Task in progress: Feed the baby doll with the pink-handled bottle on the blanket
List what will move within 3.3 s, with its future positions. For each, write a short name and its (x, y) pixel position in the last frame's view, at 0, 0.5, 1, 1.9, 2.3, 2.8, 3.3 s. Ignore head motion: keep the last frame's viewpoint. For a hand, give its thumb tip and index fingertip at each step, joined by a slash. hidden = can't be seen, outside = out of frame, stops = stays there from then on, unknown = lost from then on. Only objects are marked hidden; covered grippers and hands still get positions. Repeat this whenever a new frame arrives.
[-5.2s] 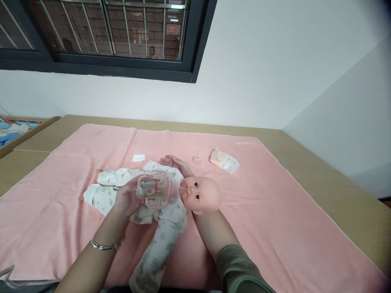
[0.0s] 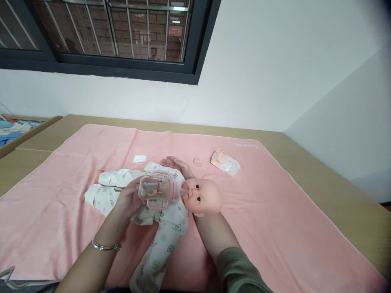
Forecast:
right hand: (179, 220)/(188, 228) (181, 225)/(191, 233) (172, 204)/(177, 212) (193, 212)/(199, 217) (177, 212)/(183, 219) (195, 209)/(202, 209) (170, 208)/(171, 202)

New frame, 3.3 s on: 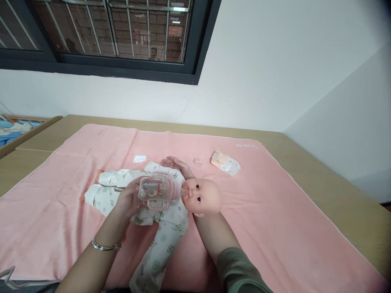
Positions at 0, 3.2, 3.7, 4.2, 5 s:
right hand: (170, 208)/(172, 202) (167, 197)/(168, 197) unknown

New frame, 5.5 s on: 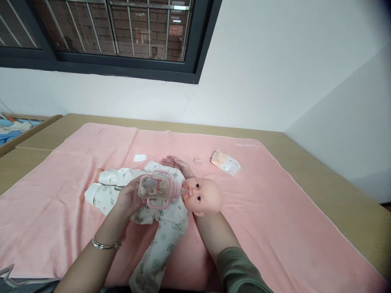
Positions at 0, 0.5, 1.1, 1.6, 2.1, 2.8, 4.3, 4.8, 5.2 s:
right hand: (172, 177)/(170, 177) (171, 176)/(168, 174) (169, 178)/(168, 177) (179, 218)/(181, 212) (213, 220)/(214, 212) (173, 210)/(177, 204) (172, 180)/(171, 177) stops

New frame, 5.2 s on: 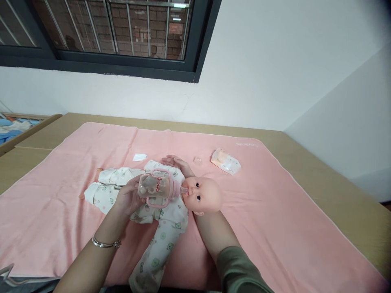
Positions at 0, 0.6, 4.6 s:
right hand: (171, 178)/(170, 177) (166, 175)/(164, 167) (170, 185)/(172, 185)

